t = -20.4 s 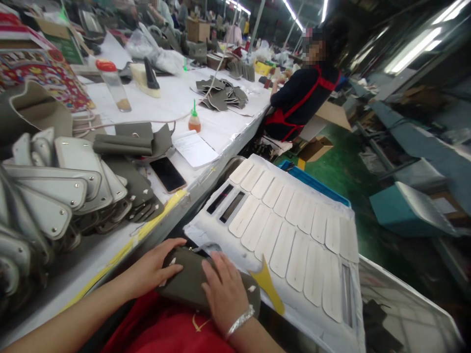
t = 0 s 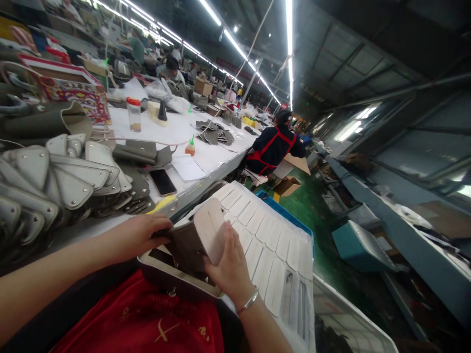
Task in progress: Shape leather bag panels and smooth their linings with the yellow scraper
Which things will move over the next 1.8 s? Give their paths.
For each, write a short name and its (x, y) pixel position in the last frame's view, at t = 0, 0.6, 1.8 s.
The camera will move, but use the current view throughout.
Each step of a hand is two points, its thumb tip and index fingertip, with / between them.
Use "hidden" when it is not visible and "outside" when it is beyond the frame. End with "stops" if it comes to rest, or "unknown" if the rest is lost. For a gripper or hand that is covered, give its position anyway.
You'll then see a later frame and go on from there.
olive leather bag shell: (175, 278) (167, 277) (165, 283)
olive bag lining with white base: (199, 238) (174, 242) (168, 264)
left hand: (168, 240)/(169, 239) (147, 229)/(151, 223) (150, 243)/(154, 229)
right hand: (208, 255)/(228, 222) (183, 268)/(191, 230) (184, 287)/(177, 253)

